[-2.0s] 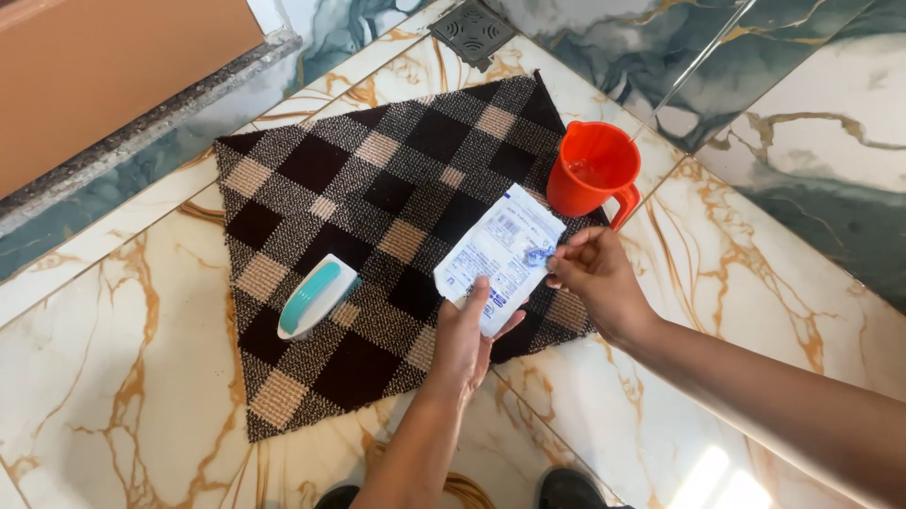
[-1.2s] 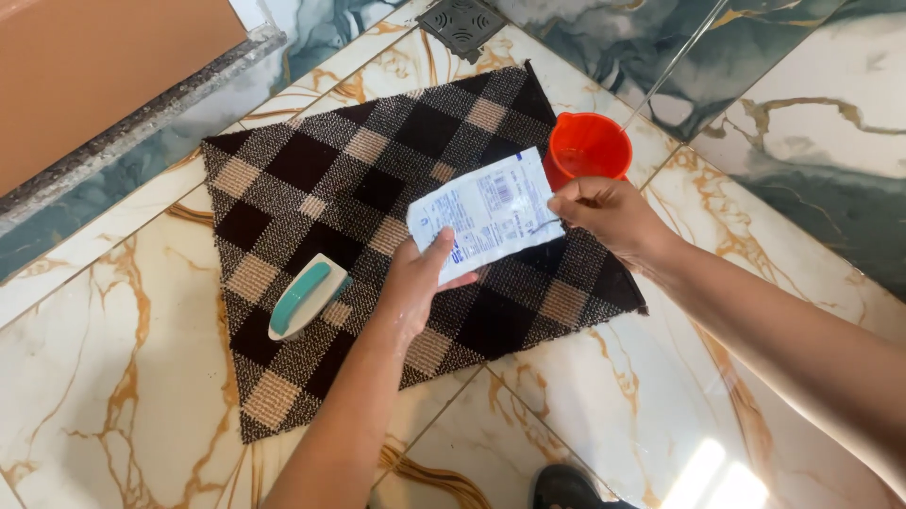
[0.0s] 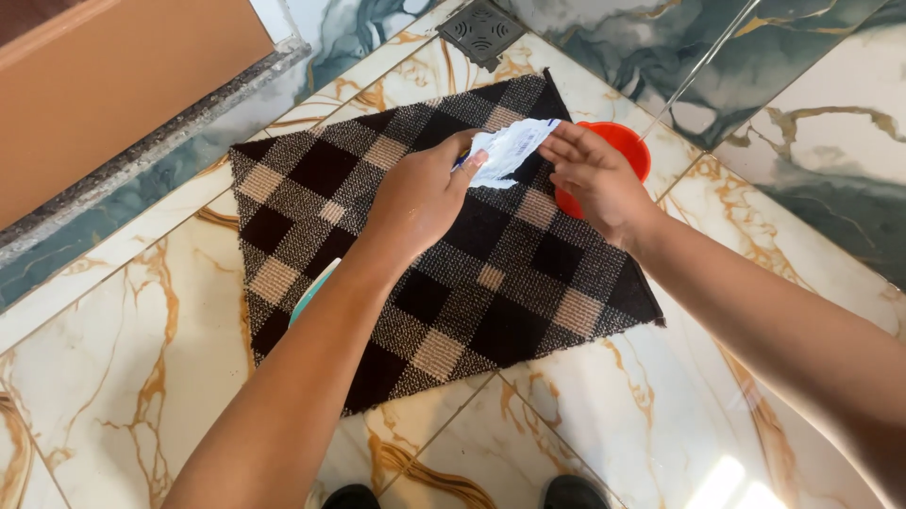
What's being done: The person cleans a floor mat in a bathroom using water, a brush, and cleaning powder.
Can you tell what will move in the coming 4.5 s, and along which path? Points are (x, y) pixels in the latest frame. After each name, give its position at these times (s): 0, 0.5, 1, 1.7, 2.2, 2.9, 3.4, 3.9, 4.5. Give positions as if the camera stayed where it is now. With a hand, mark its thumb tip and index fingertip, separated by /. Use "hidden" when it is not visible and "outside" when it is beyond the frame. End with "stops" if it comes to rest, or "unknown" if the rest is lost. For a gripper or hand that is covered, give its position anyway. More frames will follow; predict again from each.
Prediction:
white cleaning powder packet: (505, 151) (504, 141) (509, 137) (507, 151) (508, 140) (514, 136) (515, 138) (510, 135) (419, 194)
left hand: (483, 155)/(480, 138) (479, 144)/(476, 130) (483, 140)/(480, 125) (475, 140)/(470, 130) (467, 136)/(458, 126) (470, 138)/(467, 128) (474, 140)/(466, 122) (468, 142)/(462, 123) (404, 186)/(392, 170)
right hand: (554, 178)/(541, 133) (569, 153)/(558, 113) (571, 138)/(562, 96) (559, 135)/(555, 121) (567, 121)/(573, 114) (576, 119)/(578, 113) (577, 119)/(579, 115) (572, 113)/(573, 110) (456, 126)/(439, 120)

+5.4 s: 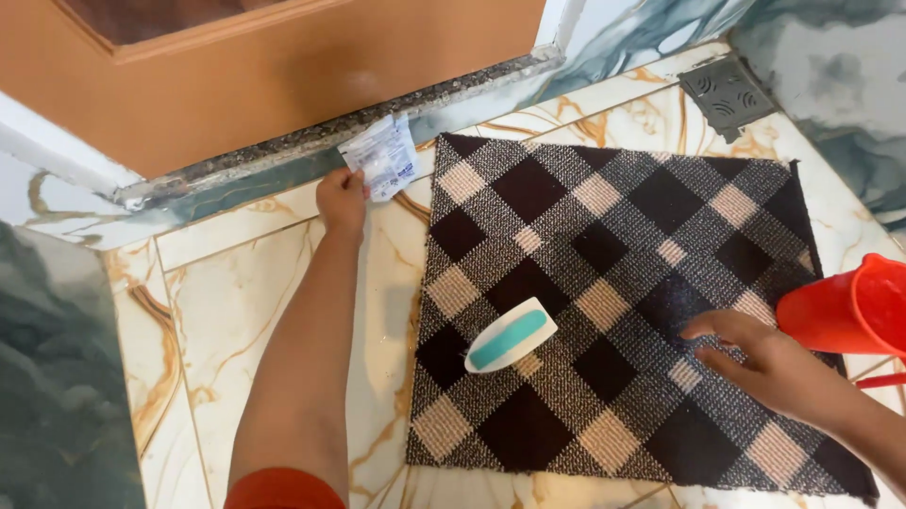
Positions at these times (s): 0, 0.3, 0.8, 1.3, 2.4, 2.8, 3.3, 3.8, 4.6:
red plastic mug: (849, 310) (849, 310) (849, 310) (886, 316) outside stops
left hand: (363, 174)/(364, 182) (362, 161)/(364, 168) (368, 191)/(354, 177) (703, 268)/(710, 252) unknown
right hand: (696, 360)/(683, 333) (745, 402)/(739, 377) (874, 404)/(856, 388) (848, 311)/(846, 298) outside outside outside outside outside

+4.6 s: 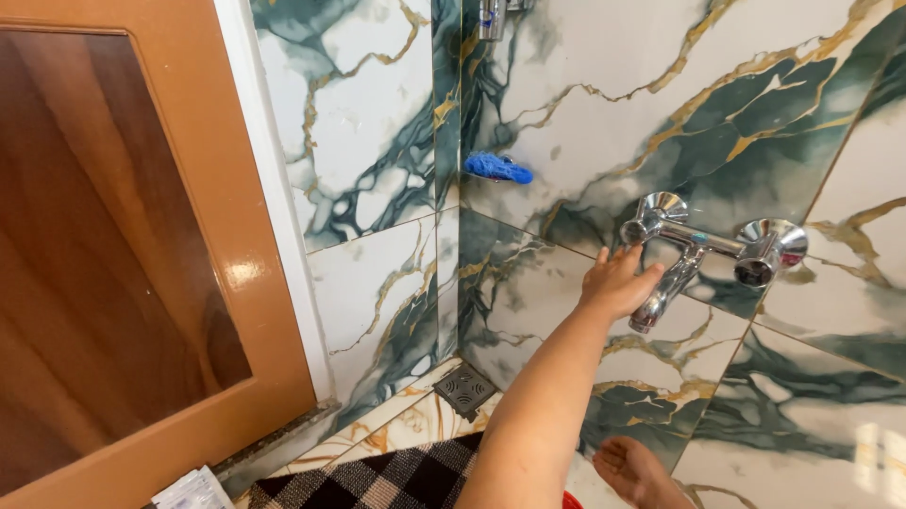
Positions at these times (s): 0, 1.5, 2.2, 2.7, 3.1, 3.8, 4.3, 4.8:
red plastic mug: (571, 502) outside outside outside outside outside outside outside
left hand: (660, 268)/(637, 240) outside outside outside outside outside outside outside
right hand: (613, 439)/(602, 446) outside outside outside outside outside outside outside

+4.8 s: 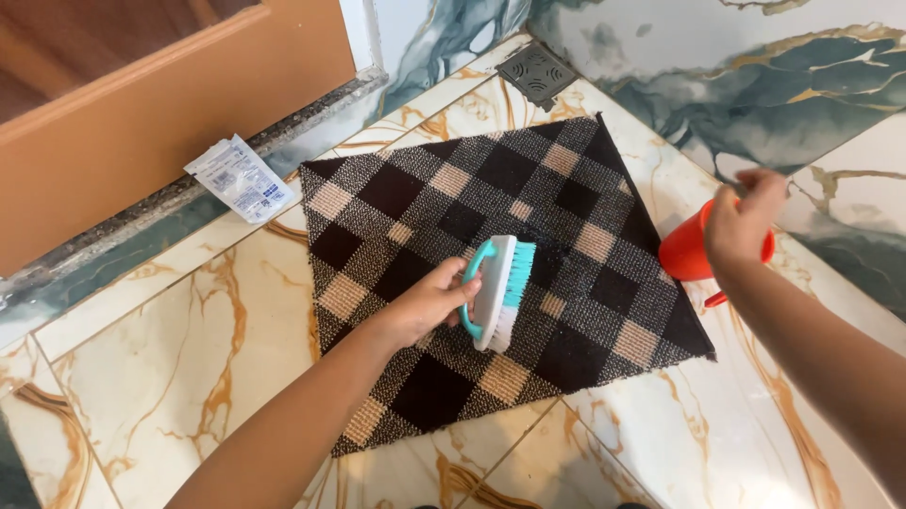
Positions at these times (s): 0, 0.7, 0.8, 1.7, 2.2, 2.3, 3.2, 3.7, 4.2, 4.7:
teal and white scrub brush: (498, 293) (508, 273) (527, 265) (551, 223) (525, 230) (520, 237) (534, 227) (565, 230) (616, 250) (632, 246)
left hand: (478, 281)/(479, 283) (495, 265)/(504, 283) (466, 269)/(464, 279) (383, 305)/(346, 274) (384, 305)/(348, 274) (383, 305)/(348, 272) (384, 305)/(349, 275) (380, 309)/(348, 278) (379, 307)/(347, 277) (413, 331)/(379, 301)
right hand: (726, 196)/(737, 181) (512, 309)/(525, 256) (537, 287)/(539, 254) (544, 271)/(573, 234) (525, 281)/(550, 244) (524, 292)/(537, 248) (533, 285)/(550, 243) (551, 286)/(571, 243) (596, 297)/(629, 262) (600, 285)/(634, 256)

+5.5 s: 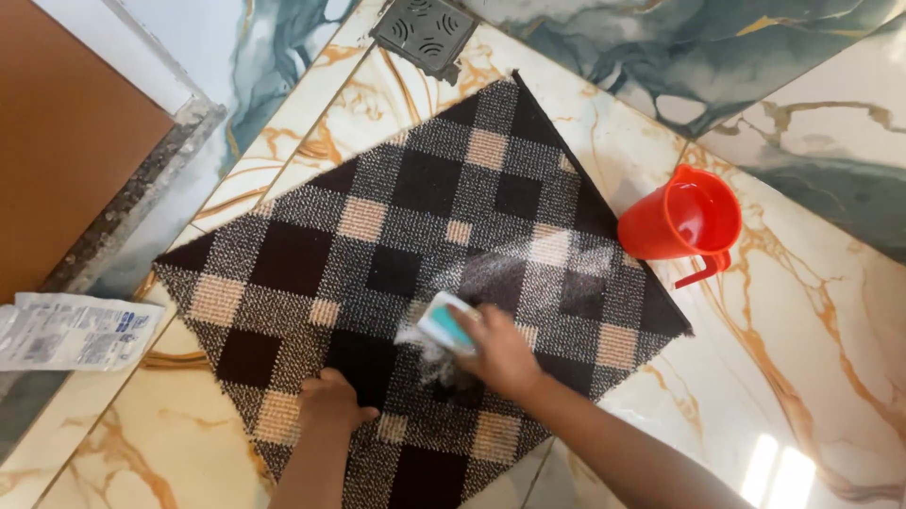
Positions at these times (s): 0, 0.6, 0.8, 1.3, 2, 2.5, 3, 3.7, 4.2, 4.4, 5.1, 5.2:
teal and white scrub brush: (452, 325) (558, 251) (463, 283) (448, 277) (512, 237) (515, 218) (525, 210) (434, 250) (462, 238) (459, 254) (468, 199) (422, 201)
right hand: (466, 348)/(459, 298) (531, 281)/(556, 235) (466, 313)/(480, 269) (455, 303)/(471, 253) (504, 269)/(520, 218) (499, 250)/(514, 200) (504, 241)/(524, 189) (439, 271)/(444, 216) (466, 263)/(480, 205) (467, 285)/(455, 232) (464, 225)/(483, 166) (426, 236)/(434, 175)

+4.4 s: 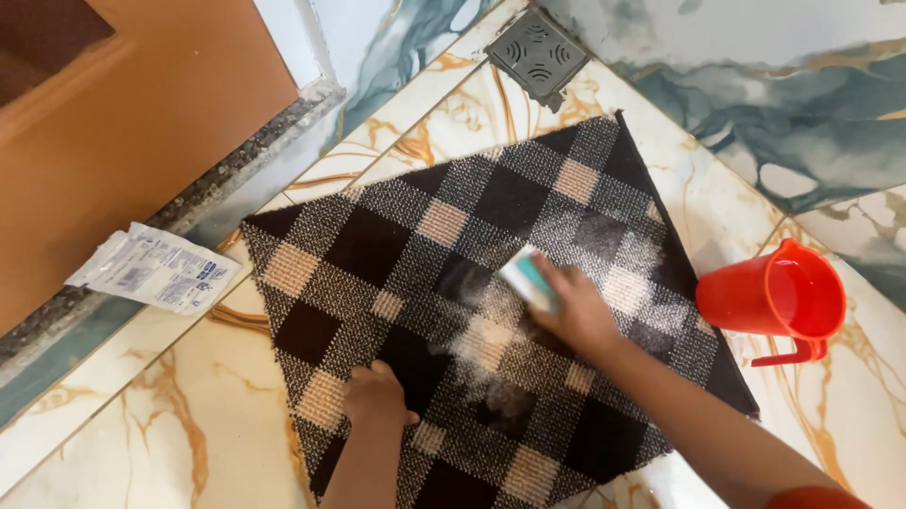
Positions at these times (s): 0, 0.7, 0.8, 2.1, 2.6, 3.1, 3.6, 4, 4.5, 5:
white cleaning powder packet: (156, 270) (156, 270) (156, 270) (156, 270) (156, 270) (156, 270) (166, 264) (156, 267) (300, 473) outside
teal and white scrub brush: (531, 280) (554, 227) (508, 220) (575, 209) (546, 241) (466, 308) (459, 310) (455, 312) (473, 332) (475, 418)
left hand: (418, 418)/(371, 381) (420, 418)/(374, 387) (419, 419)/(373, 388) (422, 418)/(374, 385) (419, 417)/(375, 380) (413, 412)/(369, 373) (197, 297)/(172, 299) (198, 295)/(195, 298) (274, 423)/(279, 412) (285, 478)/(268, 458)
right hand: (532, 313)/(533, 257) (542, 252)/(576, 198) (503, 255)/(526, 197) (548, 244)/(569, 192) (525, 267)/(563, 219) (462, 343)/(470, 284) (454, 343)/(457, 284) (450, 344)/(454, 285) (454, 334)/(469, 282) (429, 384)/(428, 378)

